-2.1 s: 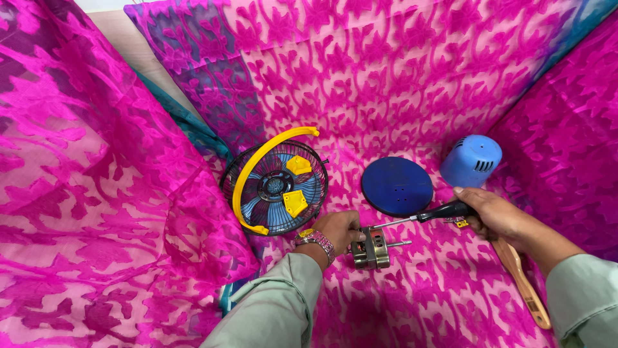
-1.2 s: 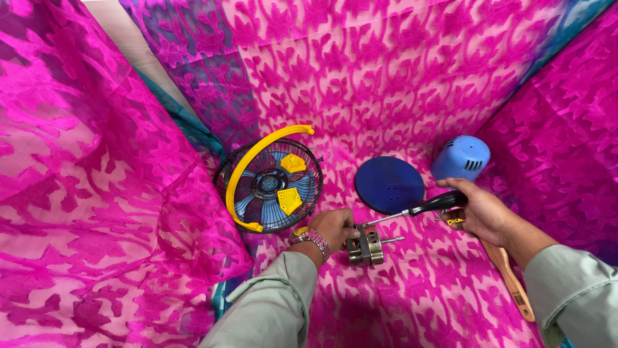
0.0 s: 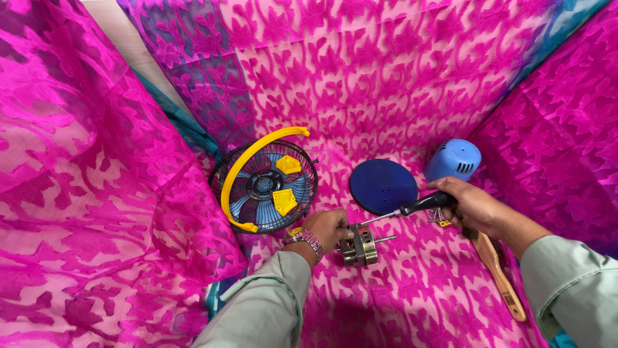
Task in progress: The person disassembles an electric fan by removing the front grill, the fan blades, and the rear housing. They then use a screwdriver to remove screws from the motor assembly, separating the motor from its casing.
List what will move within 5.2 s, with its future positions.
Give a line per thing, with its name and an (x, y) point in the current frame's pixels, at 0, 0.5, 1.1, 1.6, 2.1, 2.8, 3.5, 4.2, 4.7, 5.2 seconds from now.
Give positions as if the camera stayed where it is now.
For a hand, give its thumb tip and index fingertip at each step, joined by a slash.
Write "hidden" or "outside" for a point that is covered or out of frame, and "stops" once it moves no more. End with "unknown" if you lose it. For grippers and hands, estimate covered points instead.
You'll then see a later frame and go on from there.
right hand: (436, 182)/(425, 185) (441, 186)/(432, 195) (442, 184)/(428, 194) (441, 192)/(433, 197) (431, 193)/(422, 184) (438, 188)/(427, 194) (434, 184)/(428, 193) (432, 192)/(422, 188) (432, 194)/(422, 197) (434, 193)/(420, 194)

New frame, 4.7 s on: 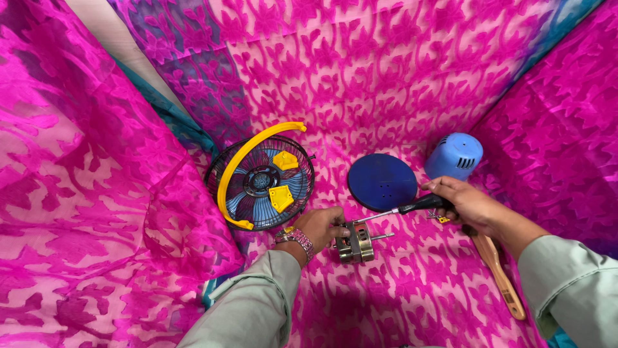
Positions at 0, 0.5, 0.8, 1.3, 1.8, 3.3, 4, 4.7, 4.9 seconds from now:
right hand: (434, 189)/(424, 191) (436, 187)/(422, 188) (438, 189)/(423, 167) (440, 190)/(424, 180) (440, 199)/(431, 186) (440, 197)/(431, 174) (437, 192)/(427, 186) (435, 192)/(425, 190) (438, 199)/(433, 178)

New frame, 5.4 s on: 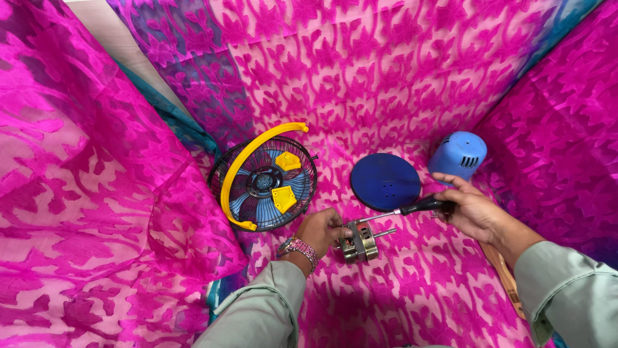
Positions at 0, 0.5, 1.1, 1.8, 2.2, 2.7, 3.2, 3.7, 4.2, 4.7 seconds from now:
left hand: (349, 234)/(339, 226) (349, 234)/(340, 227) (349, 234)/(341, 227) (349, 234)/(340, 228) (349, 233)/(340, 228) (349, 232)/(341, 228) (349, 233)/(340, 228) (350, 233)/(340, 227) (348, 231)/(340, 227) (339, 225)/(340, 224)
right hand: (441, 194)/(434, 177) (438, 196)/(428, 185) (445, 192)/(434, 174) (437, 191)/(432, 197) (437, 189)/(425, 177) (440, 192)/(428, 179) (440, 194)/(432, 180) (435, 194)/(426, 188) (436, 188)/(427, 191) (438, 192)/(433, 176)

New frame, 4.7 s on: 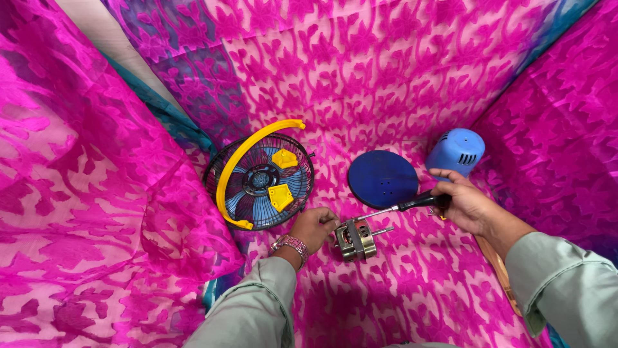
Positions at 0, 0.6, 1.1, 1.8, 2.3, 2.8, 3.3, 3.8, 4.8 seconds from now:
right hand: (436, 189)/(431, 173) (432, 189)/(424, 175) (434, 190)/(424, 181) (428, 185)/(418, 189) stops

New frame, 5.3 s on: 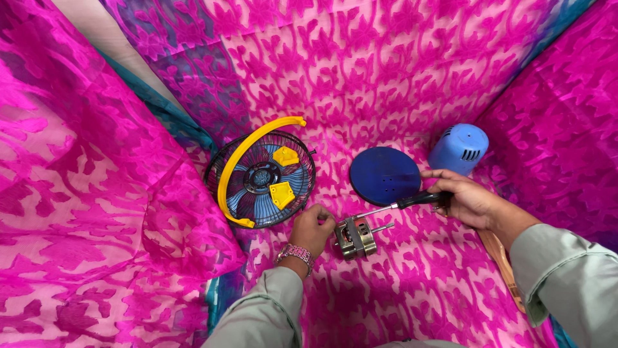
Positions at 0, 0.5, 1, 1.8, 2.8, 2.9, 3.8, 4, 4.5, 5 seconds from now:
black-handled screwdriver: (405, 203) (433, 201) (428, 194) (409, 233) stops
long metal screw: hidden (385, 206) (373, 192) (361, 207) (383, 199) (402, 201) (444, 200) hidden hidden hidden
left hand: (333, 219)/(330, 219) (340, 214)/(338, 216) (371, 191)/(362, 186) (350, 188)/(362, 196) (379, 191)/(393, 201) (371, 184)/(386, 196) (367, 215)/(363, 207) (374, 248)/(364, 214) (366, 268)/(356, 215) (362, 254)/(349, 225)
right hand: (434, 186)/(423, 176) (468, 185)/(457, 177) (462, 186)/(448, 177) (433, 248)/(429, 231) (396, 198)/(391, 197) (408, 186)/(406, 195) (444, 203)/(448, 202) (442, 203)/(446, 200) (422, 201)/(422, 195) (379, 257)/(370, 225)

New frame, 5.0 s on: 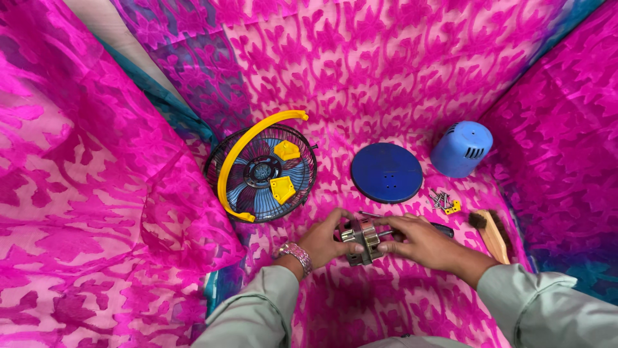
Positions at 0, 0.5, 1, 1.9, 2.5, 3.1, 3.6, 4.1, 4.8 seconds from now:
black-handled screwdriver: (415, 223) (414, 223) (423, 199) (423, 209) (419, 206) stops
metal fan motor: (362, 241) (365, 227) stops
left hand: (362, 247)/(349, 218) (358, 225)/(351, 207) (356, 212)/(353, 205) (357, 206)/(354, 204) stops
right hand: (379, 251)/(371, 219) (400, 215)/(397, 208) (448, 207)/(437, 200) (457, 205)/(445, 202) (452, 192)/(446, 186) (446, 197)/(434, 188) (448, 185)/(434, 189) (450, 187)/(434, 190) (455, 186)/(442, 184)

